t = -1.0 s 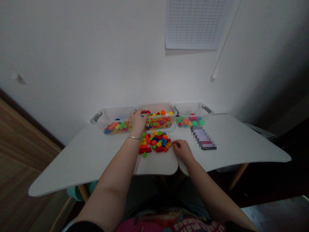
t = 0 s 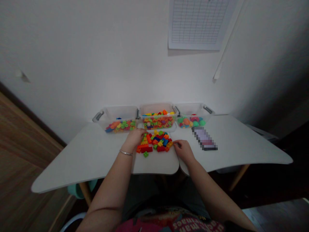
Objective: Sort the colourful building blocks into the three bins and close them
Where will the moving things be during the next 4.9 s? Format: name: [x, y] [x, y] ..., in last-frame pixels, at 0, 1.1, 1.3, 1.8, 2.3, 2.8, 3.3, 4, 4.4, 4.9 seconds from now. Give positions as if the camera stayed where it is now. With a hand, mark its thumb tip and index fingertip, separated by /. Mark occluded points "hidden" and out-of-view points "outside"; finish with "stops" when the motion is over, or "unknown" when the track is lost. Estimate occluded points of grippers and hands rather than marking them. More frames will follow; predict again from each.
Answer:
lime green building block: [145, 134] [141, 133] [144, 132] [143, 105] [150, 113] stops
lime green building block: [143, 139] [143, 139] [143, 139] [143, 139] [143, 139] [143, 139] [141, 139] [137, 138] [139, 132] [148, 109]
left hand: [143, 135]/[148, 134] [141, 135]/[142, 131] [145, 135]/[146, 130] [142, 107]/[142, 106] [147, 112]/[149, 107] [142, 117]/[144, 114] [139, 140]/[145, 137] [136, 140]/[138, 136] [142, 134]/[140, 133] [149, 111]/[146, 107]

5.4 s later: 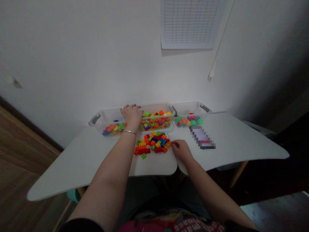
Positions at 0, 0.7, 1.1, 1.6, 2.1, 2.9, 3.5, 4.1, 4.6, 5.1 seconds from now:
yellow building block: [168, 144] [168, 144] [167, 145] [168, 140] [165, 106] hidden hidden hidden hidden hidden
small red building block: hidden hidden hidden [165, 142] [165, 142] [165, 142] [165, 142] [166, 142] [166, 110] [154, 114]
left hand: [143, 111]/[141, 107] [138, 138]/[140, 136] [136, 140]/[137, 139] [136, 140]/[137, 138] [135, 140]/[137, 139] stops
right hand: [173, 144]/[170, 143] [169, 147]/[168, 143] [171, 148]/[167, 143] [171, 143]/[170, 143] [167, 108]/[167, 109] [167, 130]/[165, 128] [165, 141]/[166, 139] [166, 142]/[166, 142] [166, 110]/[168, 111] [155, 110]/[156, 110]

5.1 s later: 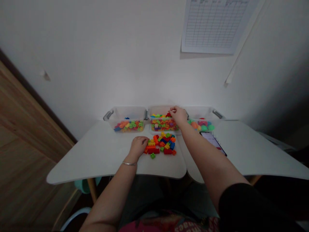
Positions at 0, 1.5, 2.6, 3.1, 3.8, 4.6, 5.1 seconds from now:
small yellow building block: hidden [177, 138] [184, 112] hidden hidden hidden hidden
orange building block: [173, 140] [173, 140] [173, 140] [173, 140] [173, 140] [177, 142] [186, 113]
right hand: [170, 111]/[171, 111] [177, 142]/[173, 136] [183, 113]/[187, 112] [177, 110]/[179, 110] [178, 139]/[175, 135] [177, 145]/[175, 140] [185, 115]/[188, 113]

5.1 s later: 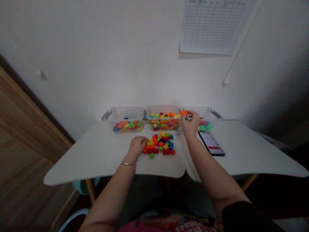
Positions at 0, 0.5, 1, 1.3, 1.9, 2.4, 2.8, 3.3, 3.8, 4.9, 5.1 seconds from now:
orange building block: [184, 113] [171, 110] [172, 115] [172, 115] [172, 115] hidden hidden hidden hidden hidden hidden
teal building block: [171, 137] [171, 137] [171, 137] [171, 137] [174, 138] [177, 138] [184, 121] [173, 108] [165, 115] stops
right hand: [183, 115]/[186, 113] [169, 110]/[173, 111] [174, 109]/[176, 108] [179, 124]/[178, 124] [178, 140]/[172, 137] [180, 140]/[177, 137] [183, 124]/[186, 120] [173, 110]/[174, 108] [174, 111]/[175, 106] [170, 138]/[167, 134] [170, 138]/[169, 135]

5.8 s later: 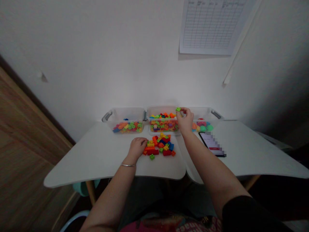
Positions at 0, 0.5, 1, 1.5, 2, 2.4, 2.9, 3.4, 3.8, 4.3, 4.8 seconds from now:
lime green building block: [178, 110] [167, 115] hidden hidden hidden hidden hidden hidden hidden hidden hidden
orange building block: [169, 137] [169, 137] [169, 137] [169, 136] [173, 136] [175, 134] [174, 111] hidden hidden hidden hidden
right hand: [178, 111]/[180, 109] [171, 112]/[172, 111] [178, 122]/[177, 120] [176, 139]/[168, 136] [174, 139]/[173, 136] [175, 136]/[175, 133] [174, 113]/[176, 111] [172, 115]/[173, 113] [172, 135]/[172, 132] [174, 150]/[175, 143] [176, 150]/[176, 148]

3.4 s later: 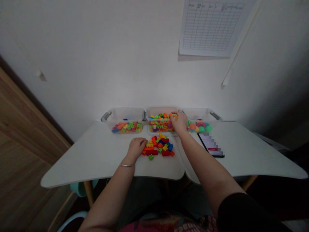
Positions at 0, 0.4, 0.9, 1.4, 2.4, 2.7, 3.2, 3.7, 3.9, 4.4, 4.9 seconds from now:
small orange building block: [172, 153] [172, 153] [173, 152] [175, 149] [172, 112] hidden hidden hidden hidden hidden hidden
blue building block: [170, 147] [170, 147] [170, 147] [170, 147] [170, 147] [170, 147] [170, 147] [171, 146] [172, 146] [177, 139] [170, 111]
right hand: [172, 115]/[172, 114] [171, 136]/[171, 133] [173, 150]/[174, 144] [175, 150]/[175, 148] [172, 113]/[174, 112] [173, 113]/[175, 109] [170, 137]/[168, 134] [171, 149]/[171, 142] [171, 149]/[171, 143] [176, 143]/[177, 136] [170, 115]/[171, 114]

